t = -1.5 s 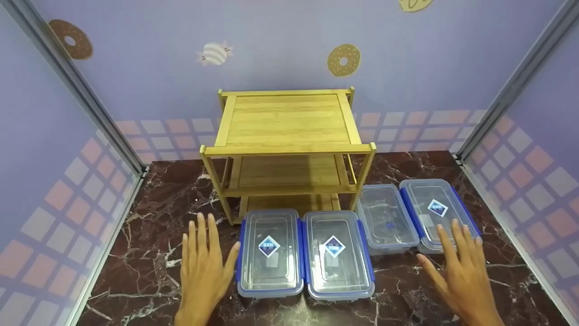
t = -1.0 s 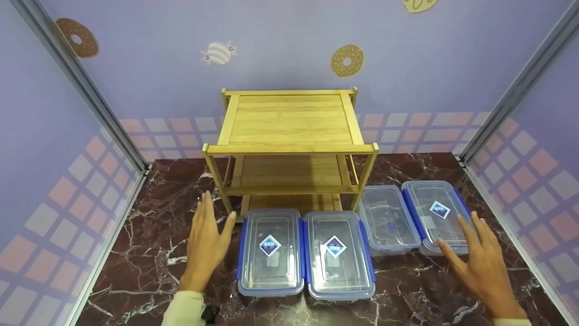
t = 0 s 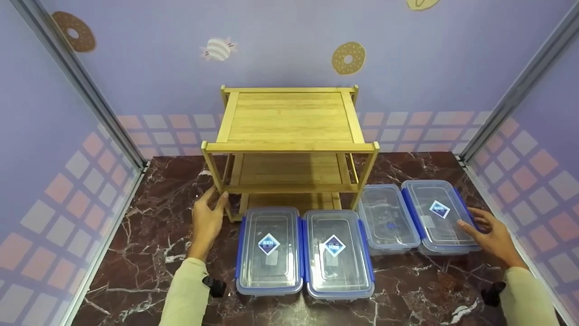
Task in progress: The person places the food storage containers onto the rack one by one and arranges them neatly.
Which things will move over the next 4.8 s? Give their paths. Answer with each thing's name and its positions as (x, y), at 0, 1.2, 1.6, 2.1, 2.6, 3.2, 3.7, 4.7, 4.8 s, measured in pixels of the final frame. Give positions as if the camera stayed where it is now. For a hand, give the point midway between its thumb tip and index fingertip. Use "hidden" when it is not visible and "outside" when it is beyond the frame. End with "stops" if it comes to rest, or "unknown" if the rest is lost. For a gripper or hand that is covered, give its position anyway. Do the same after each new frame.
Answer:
clear food container with blue clips and diamond label: (439, 216) (443, 218) (444, 217) (449, 218) (454, 210) (460, 200) (458, 184) (447, 148) (444, 144)
right hand: (460, 212) (461, 215) (464, 217) (470, 219) unknown

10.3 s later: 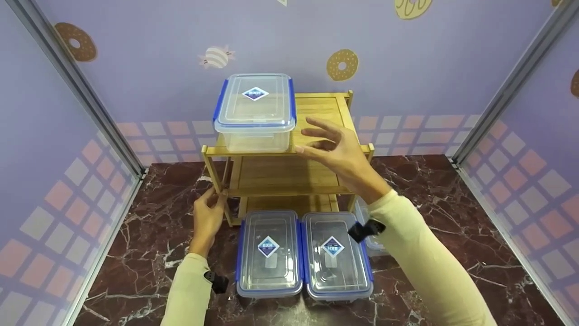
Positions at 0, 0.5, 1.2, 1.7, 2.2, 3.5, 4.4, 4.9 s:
clear food container with blue lid vent: (370, 230) (370, 230) (370, 230) (370, 230) (370, 230) (385, 222) (390, 222) (400, 209)
right hand: (298, 130) (323, 163) (375, 186) (396, 192) (404, 202) (399, 212) (406, 213) (420, 203)

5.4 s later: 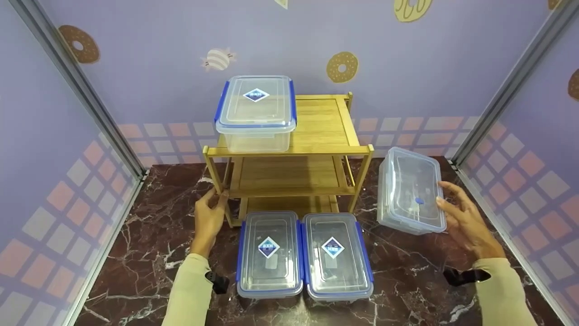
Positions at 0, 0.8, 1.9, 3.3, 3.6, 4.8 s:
clear food container with blue lid vent: (412, 191) (424, 166) (406, 125) (337, 115) (336, 116) (333, 114)
right hand: (435, 189) (451, 167) (433, 119) (359, 98) (355, 98) (349, 110)

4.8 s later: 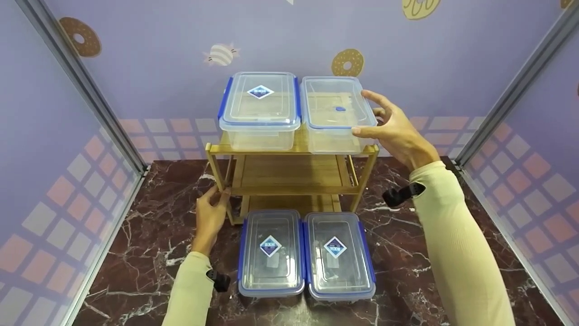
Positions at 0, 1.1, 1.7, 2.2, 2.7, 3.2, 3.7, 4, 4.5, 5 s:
right hand: (355, 109) (383, 129) (399, 169) (392, 199) (380, 219) (368, 230) (360, 234) (356, 236) stops

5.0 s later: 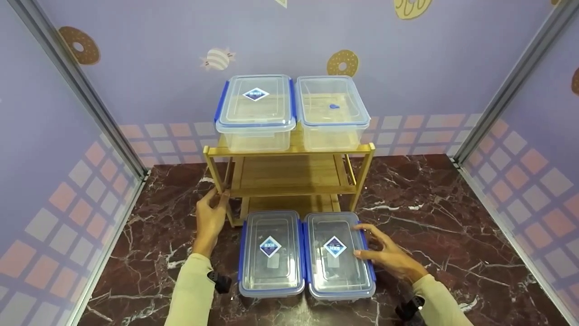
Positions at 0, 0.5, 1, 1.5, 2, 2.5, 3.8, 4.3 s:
clear food container with blue clips and diamond label: (337, 254) (342, 256) (348, 254) (348, 252) (339, 252) (317, 247) (276, 211) (275, 205)
right hand: (352, 237) (357, 238) (365, 236) (366, 234) (358, 231) (337, 223) (296, 193) (294, 185)

